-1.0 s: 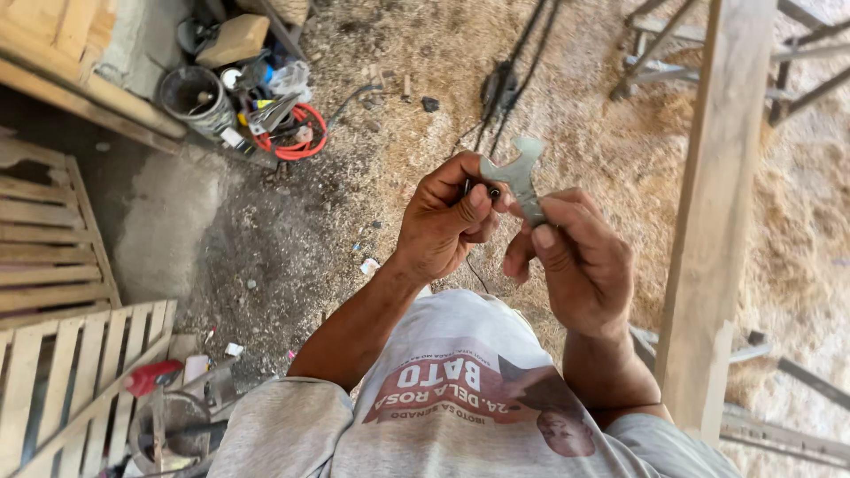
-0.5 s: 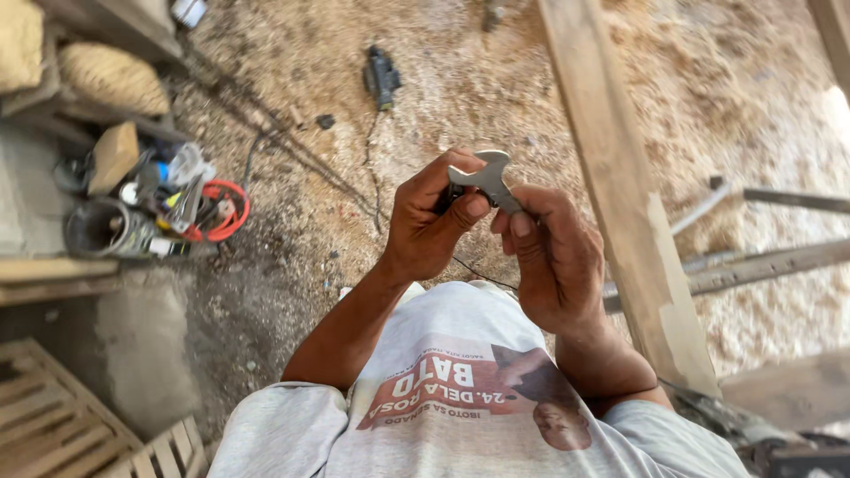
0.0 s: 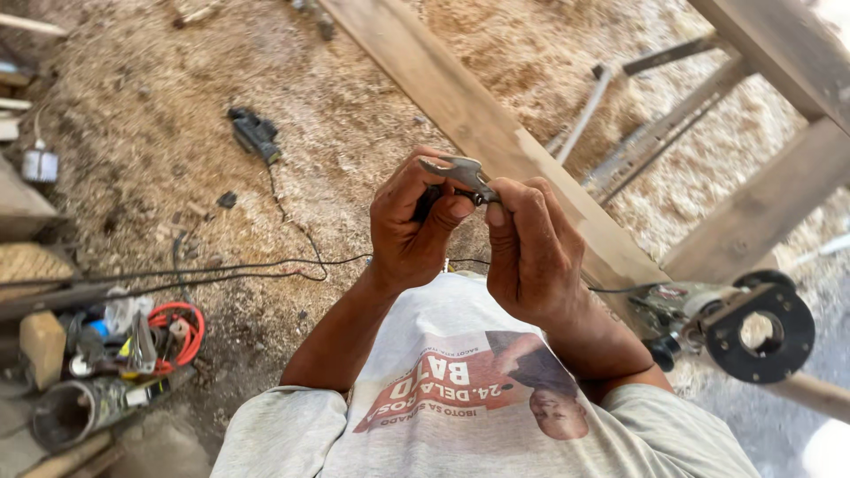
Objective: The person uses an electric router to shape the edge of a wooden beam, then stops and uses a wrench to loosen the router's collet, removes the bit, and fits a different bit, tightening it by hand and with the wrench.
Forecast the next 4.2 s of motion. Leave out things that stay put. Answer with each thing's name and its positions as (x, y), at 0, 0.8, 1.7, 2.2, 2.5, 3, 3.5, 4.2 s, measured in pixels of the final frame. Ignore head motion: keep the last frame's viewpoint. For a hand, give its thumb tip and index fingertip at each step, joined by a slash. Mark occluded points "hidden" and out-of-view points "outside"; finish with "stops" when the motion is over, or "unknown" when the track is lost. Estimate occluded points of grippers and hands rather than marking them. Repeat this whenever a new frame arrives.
flat steel open-end wrench: (471, 182) (530, 114) (507, 93) (520, 102) (519, 120) (518, 146) (497, 167) (539, 232)
small dark router bit: (433, 198) (473, 116) (457, 84) (463, 95) (463, 104) hidden hidden (510, 164)
left hand: (471, 198)/(463, 179) (520, 116)/(507, 109) (497, 92)/(498, 73) (495, 100)/(492, 89) (495, 110)/(489, 100) (497, 138)/(497, 130) (495, 156)/(499, 148) (529, 175)/(537, 162)
right hand: (494, 201)/(496, 184) (500, 130)/(541, 117) (508, 118)/(516, 106) (509, 127)/(506, 121) (510, 142)/(508, 136) (515, 158)/(504, 155) (511, 174)/(510, 173) (540, 193)/(552, 192)

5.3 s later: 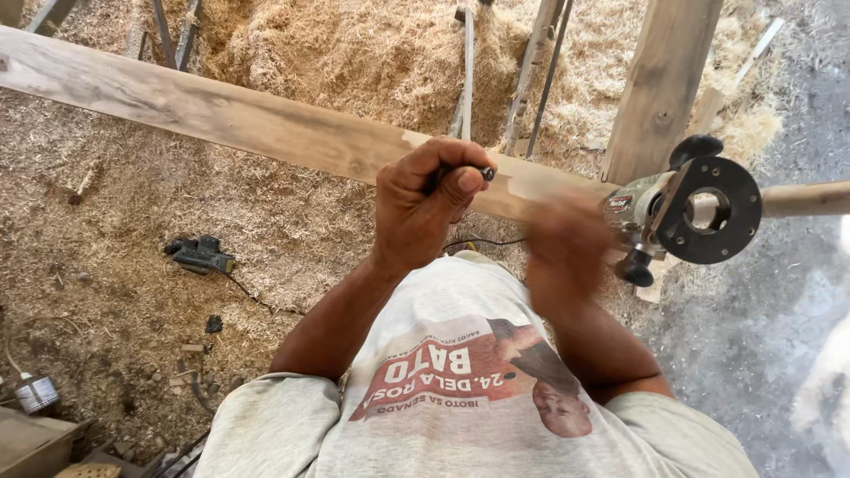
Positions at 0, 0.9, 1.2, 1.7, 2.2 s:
flat steel open-end wrench: hidden (643, 164) (507, 115) (306, 239) outside
small dark router bit: (478, 174) (483, 162) (434, 161) (304, 281) outside
left hand: (468, 174)/(478, 163) (467, 161)/(488, 146) (427, 140)/(442, 136) (280, 273)/(303, 266) outside
right hand: (602, 214)/(582, 253) (599, 194)/(586, 184) (480, 159)/(481, 140) (318, 277)/(287, 249) outside

